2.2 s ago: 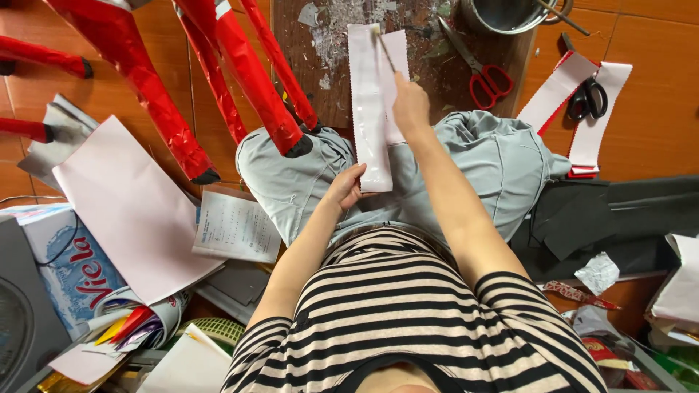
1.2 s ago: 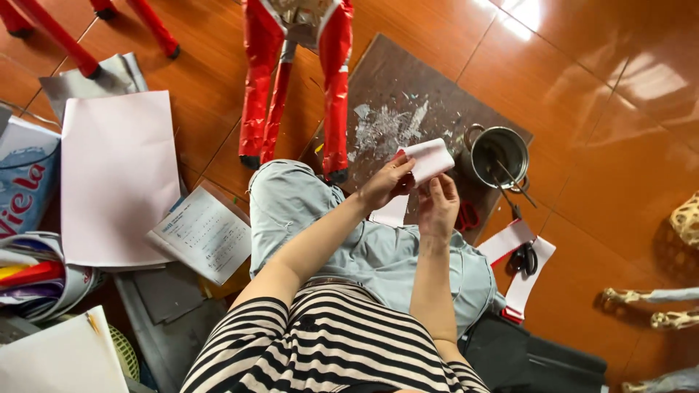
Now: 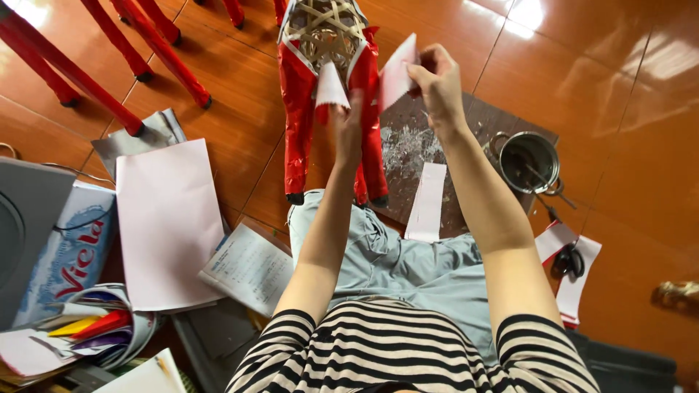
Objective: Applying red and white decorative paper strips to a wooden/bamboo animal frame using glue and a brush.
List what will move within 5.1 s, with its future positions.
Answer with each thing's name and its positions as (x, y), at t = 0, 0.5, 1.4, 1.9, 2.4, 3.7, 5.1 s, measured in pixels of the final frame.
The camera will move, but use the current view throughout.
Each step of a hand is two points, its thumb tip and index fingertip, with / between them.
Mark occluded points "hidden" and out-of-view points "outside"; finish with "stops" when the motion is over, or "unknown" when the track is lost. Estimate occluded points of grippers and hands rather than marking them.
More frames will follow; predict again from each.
bamboo animal frame with red legs: (325, 66) (325, 66) (362, 80) (358, 80) (338, 78) (311, 90) (301, 82)
red and white paper strip: (388, 79) (366, 92) (355, 97) (339, 94) (368, 71) (358, 89) (335, 77)
left hand: (352, 95)/(346, 87) (382, 113)/(367, 97) (335, 102)/(351, 90) (333, 99)/(347, 89) (379, 106)/(379, 77) (360, 138)/(350, 89) (257, 199)/(249, 170)
right hand: (410, 63)/(415, 62) (400, 90)/(400, 88) (362, 134)/(352, 105) (355, 106)/(358, 111) (381, 108)/(377, 95) (363, 66)/(353, 64) (331, 219)/(343, 174)

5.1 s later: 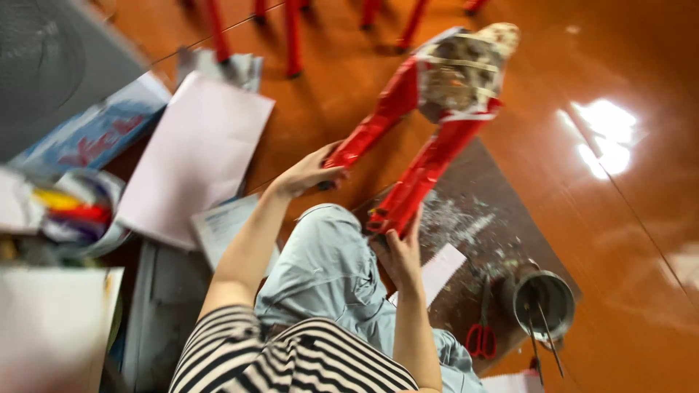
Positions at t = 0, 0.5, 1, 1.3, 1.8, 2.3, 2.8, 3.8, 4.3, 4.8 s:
bamboo animal frame with red legs: (448, 109) (497, 181) stops
thin glue brush: (532, 336) (532, 336) (532, 336) (532, 336) (562, 346) (525, 329) (460, 280) (420, 311) (459, 252) (512, 307)
red and white paper strip: (467, 123) (489, 104) (489, 104) hidden hidden hidden hidden hidden hidden hidden
red and white paper strip: (436, 273) (436, 273) (502, 266) (511, 270) (523, 291) (509, 290) (487, 270) (471, 261) (479, 264) (517, 281)
left hand: (344, 172)/(349, 145) (355, 179)/(366, 188) (418, 256)/(416, 260) (413, 274)/(413, 274) (410, 288)/(411, 266) (402, 276)/(406, 271) (395, 278)/(403, 273) (397, 268)/(397, 270) (395, 271)/(397, 278) (404, 276)/(411, 275)
right hand: (387, 230)/(418, 202) (422, 259)/(430, 251) (420, 273)/(421, 277) (424, 288)/(425, 282) (538, 369)/(549, 360) (487, 337)/(484, 330) (449, 305)/(449, 296) (400, 351)/(402, 335) (431, 280)/(438, 266) (496, 317)/(503, 315)

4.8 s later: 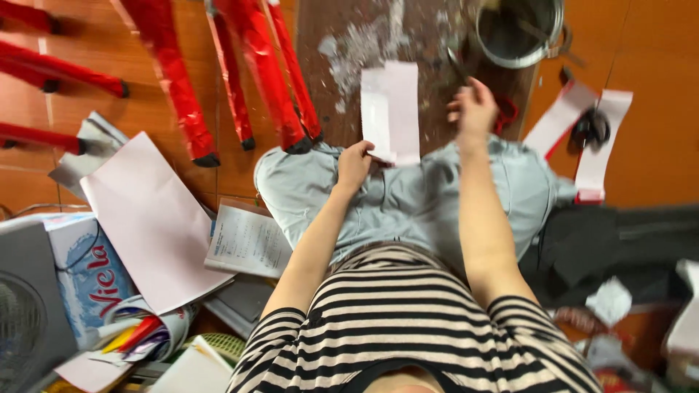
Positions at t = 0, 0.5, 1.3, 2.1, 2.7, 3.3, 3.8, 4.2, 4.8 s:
bamboo animal frame with red legs: (218, 49) (218, 49) (218, 49) outside outside outside outside outside outside
thin glue brush: (459, 70) (546, 13) stops
red and white paper strip: (376, 115) (374, 86) outside outside outside outside outside outside (183, 6)
left hand: (368, 153)/(372, 144) (367, 104)/(364, 95) (106, 6)/(116, 2) (104, 1)/outside outside (112, 4)/outside (116, 12)/(159, 2) (105, 7)/outside (114, 22)/(150, 5)
right hand: (462, 87)/(466, 77) (384, 102)/(381, 76) outside outside outside outside outside outside outside

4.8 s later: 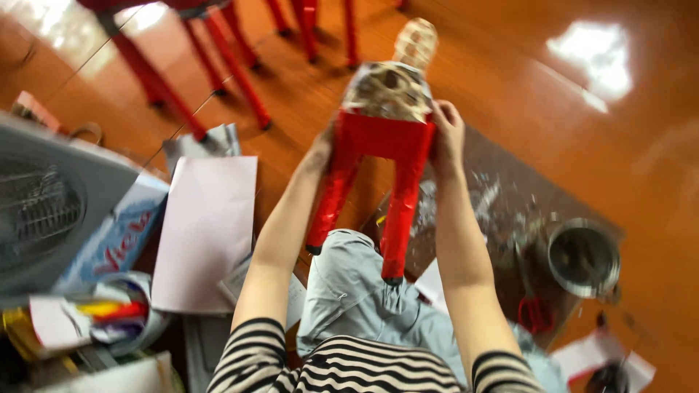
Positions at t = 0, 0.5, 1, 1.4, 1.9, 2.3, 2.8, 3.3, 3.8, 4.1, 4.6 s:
thin glue brush: (612, 300) (612, 300) (612, 300) (612, 300) (612, 300) (607, 273) (572, 269) (529, 265) (453, 233) (437, 277) (451, 289)
red and white paper strip: (386, 136) (381, 132) (366, 116) stops
red and white paper strip: (431, 284) (431, 284) (431, 284) (420, 242) (450, 251) (459, 256) (450, 255) (438, 252) (431, 252) (427, 248) (432, 251)
left hand: (334, 115)/(358, 117) (333, 111)/(357, 120) (308, 153)/(316, 146) (406, 263)/(402, 258) (414, 269)/(411, 265) (418, 280)/(410, 266) (410, 277)/(418, 266) (412, 280)/(416, 270) (409, 285)/(415, 276) (406, 278)/(414, 280) (407, 273)/(416, 281)
right hand: (435, 102)/(431, 104) (435, 93)/(428, 102) (512, 227)/(530, 227) (544, 256)/(555, 261) (558, 291)/(560, 276) (586, 301)/(589, 296) (529, 310)/(541, 297) (506, 292)/(495, 287) (446, 279)/(445, 263) (435, 333)/(433, 319) (442, 350)/(443, 335)

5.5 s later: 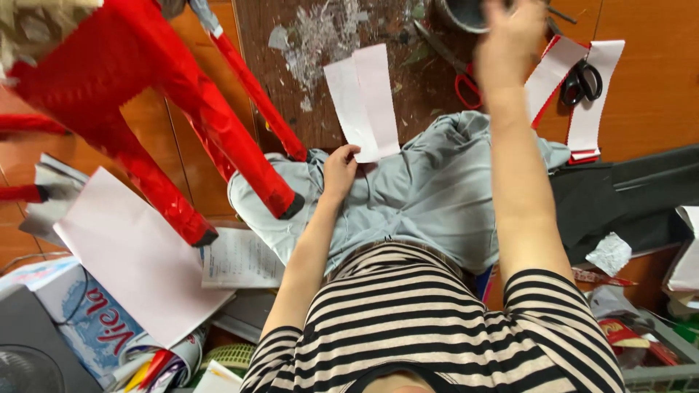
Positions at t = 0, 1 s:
thin glue brush: (497, 11) outside
red and white paper strip: (351, 111) (374, 145)
left hand: (356, 158)/(359, 147) (368, 149)/(366, 141)
right hand: (496, 22)/(486, 1) (448, 31)/outside

